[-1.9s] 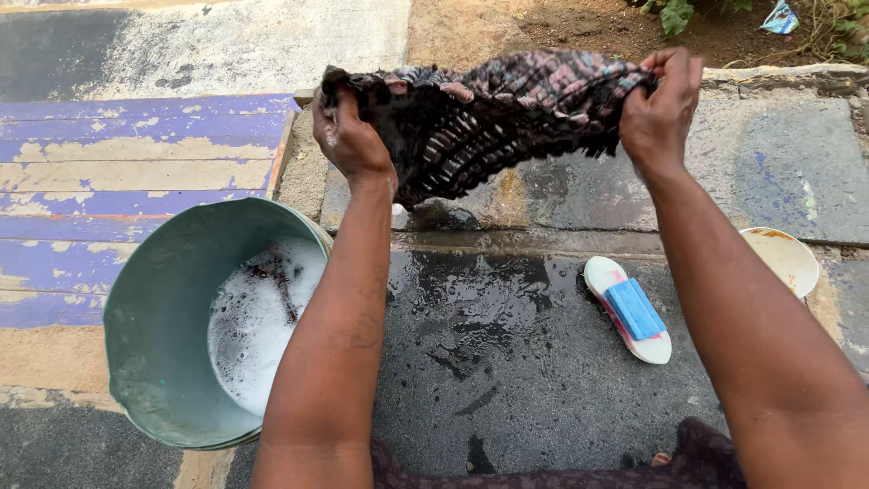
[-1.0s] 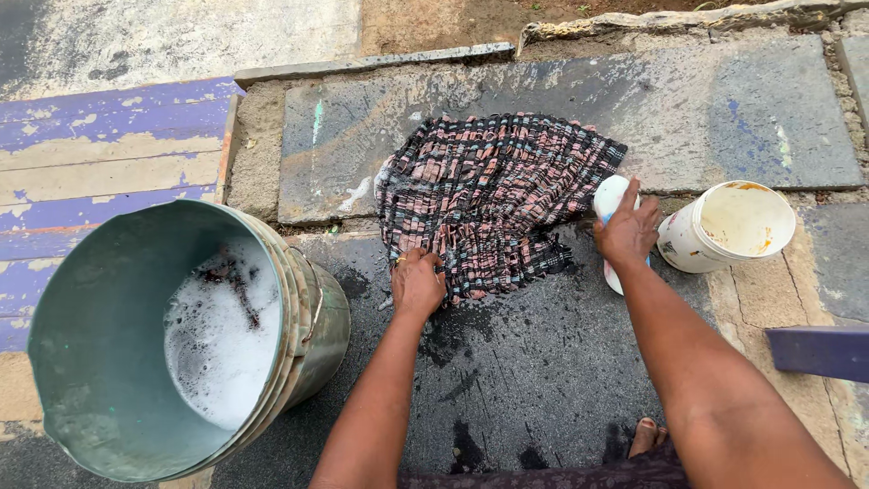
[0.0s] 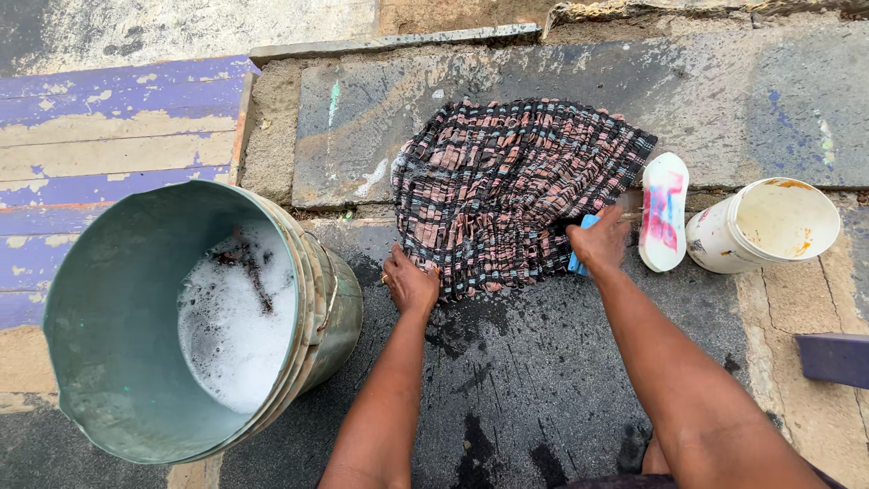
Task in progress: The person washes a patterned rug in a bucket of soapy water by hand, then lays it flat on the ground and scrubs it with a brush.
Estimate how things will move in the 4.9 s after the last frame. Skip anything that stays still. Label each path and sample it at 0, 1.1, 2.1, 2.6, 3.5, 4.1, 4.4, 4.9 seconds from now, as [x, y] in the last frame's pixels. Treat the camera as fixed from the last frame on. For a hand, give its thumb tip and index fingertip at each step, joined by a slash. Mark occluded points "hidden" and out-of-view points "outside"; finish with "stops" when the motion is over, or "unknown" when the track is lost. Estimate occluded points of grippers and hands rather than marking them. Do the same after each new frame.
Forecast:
black and pink woven rug: [509, 187] [511, 173] [486, 173] [494, 180] [498, 209] stops
blue soap bar: [584, 244] [787, 175] [552, 227] [615, 282] [445, 299] [427, 290] [568, 237] [557, 232]
left hand: [432, 269]/[393, 243] [293, 71]/[303, 94] [454, 297]/[442, 273] [445, 303]/[445, 290] [442, 352]/[409, 283] [447, 356]/[409, 281] stops
right hand: [572, 229]/[607, 212] [813, 35]/[791, 30] [533, 201]/[541, 182] [549, 266]/[550, 222] [448, 304]/[431, 280] [436, 298]/[417, 276] [560, 236]/[564, 208] [560, 238]/[558, 208]

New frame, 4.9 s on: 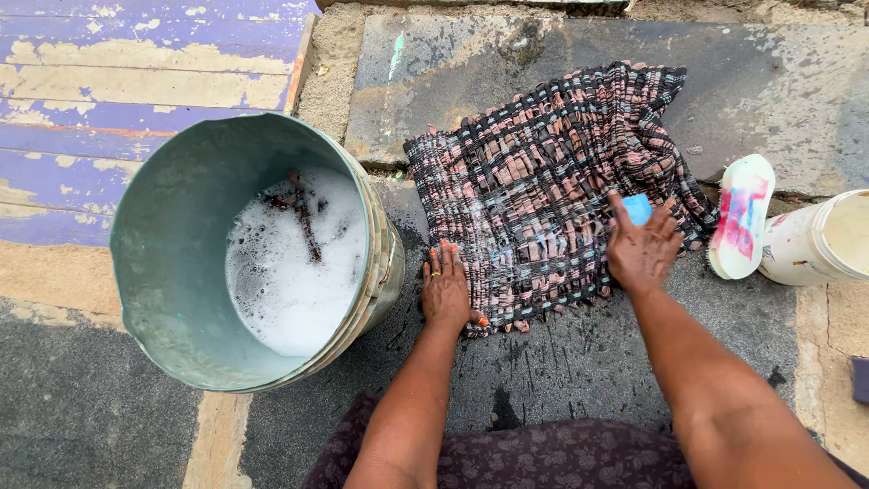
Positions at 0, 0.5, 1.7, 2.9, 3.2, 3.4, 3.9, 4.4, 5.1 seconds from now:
black and pink woven rug: [554, 190] [550, 197] [545, 223] [565, 231] [556, 234] [561, 233] [564, 231] [562, 233] [558, 235]
blue soap bar: [635, 213] [578, 219] [620, 207] [521, 226] [578, 210] [476, 232] [469, 203] [565, 165] [567, 196]
left hand: [485, 329]/[449, 246] [479, 325]/[450, 246] [474, 293]/[463, 274] [507, 297]/[453, 243] [509, 307]/[454, 242] [509, 307]/[454, 242] [509, 303]/[458, 244] [508, 305]/[457, 245] [506, 299]/[456, 244]
right hand: [617, 223]/[619, 191] [567, 234]/[552, 206] [612, 227]/[627, 199] [512, 246]/[507, 217] [562, 215]/[571, 189] [483, 245]/[462, 224] [464, 221]/[450, 197] [549, 170]/[561, 139] [554, 207]/[557, 182]

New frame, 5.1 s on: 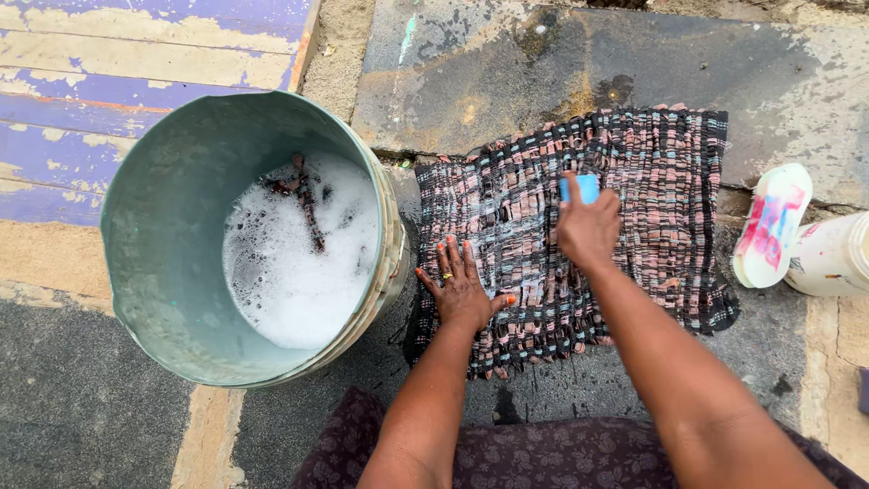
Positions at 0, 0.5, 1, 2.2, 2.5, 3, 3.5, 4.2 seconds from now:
black and pink woven rug: [570, 234] [565, 242] [572, 213] [539, 209] [540, 207] [542, 209] [540, 256] [540, 251]
blue soap bar: [580, 193] [673, 215] [644, 206] [624, 210] [541, 196] [640, 182] [621, 229] [654, 187]
left hand: [515, 299]/[463, 242] [495, 286]/[463, 246] [458, 221]/[470, 207] [532, 296]/[491, 230] [535, 294]/[494, 228] [530, 293]/[499, 233] [533, 301]/[521, 292] [517, 284]/[462, 218]
right hand: [566, 204]/[570, 177] [651, 224]/[666, 189] [621, 214]/[639, 183] [612, 228]/[604, 193] [536, 213]/[531, 180] [621, 199]/[636, 162] [605, 244]/[611, 206] [637, 199]/[644, 163]

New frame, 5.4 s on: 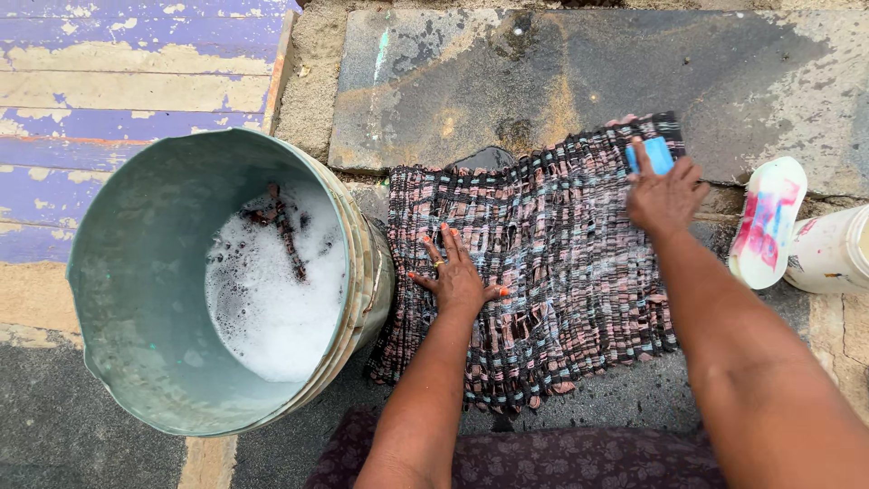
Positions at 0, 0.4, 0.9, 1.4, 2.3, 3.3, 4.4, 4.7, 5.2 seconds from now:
black and pink woven rug: [532, 265] [535, 263] [529, 257] [521, 253] [524, 259] [550, 169] [577, 168] stops
blue soap bar: [650, 159] [468, 214] [622, 185] [737, 210] [743, 242] stops
white and pink scrub brush: [767, 223] [767, 223] [767, 223] [767, 223] [767, 223] [753, 158] [563, 200] stops
left hand: [504, 293]/[451, 231] [502, 293]/[453, 229] [503, 288]/[450, 228] [497, 282]/[447, 226] [428, 235]/[418, 217] [530, 288]/[505, 235] [469, 277]/[452, 253] [466, 244]/[451, 236] [471, 199]/[461, 170]
right hand: [636, 174]/[642, 142] [479, 228]/[449, 212] [597, 201]/[609, 167] [675, 215]/[720, 183] [628, 195]/[633, 181] [711, 194]/[789, 144] [563, 236]/[592, 185] [559, 242]/[582, 186] [550, 235]/[589, 192]

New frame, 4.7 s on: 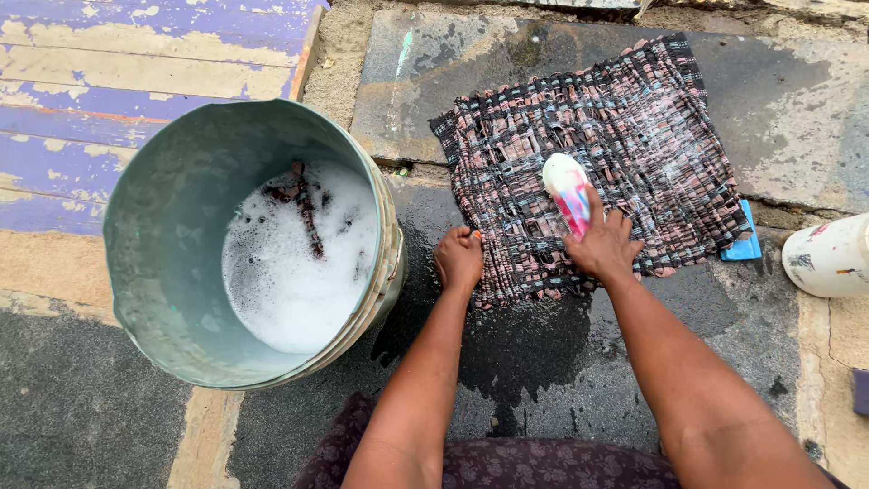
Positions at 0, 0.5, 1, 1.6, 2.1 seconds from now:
black and pink woven rug: [587, 174] [586, 171] [581, 165] [572, 184] [574, 181]
white and pink scrub brush: [573, 197] [572, 193] [572, 193] [573, 226] [560, 230]
left hand: [476, 235]/[463, 228] [484, 193]/[475, 165] [519, 261]/[480, 216] [483, 323]/[447, 259] [486, 324]/[432, 256]
right hand: [567, 238]/[592, 186] [558, 231]/[598, 193] [555, 227]/[596, 181] [564, 250]/[591, 208] [556, 265]/[549, 232]

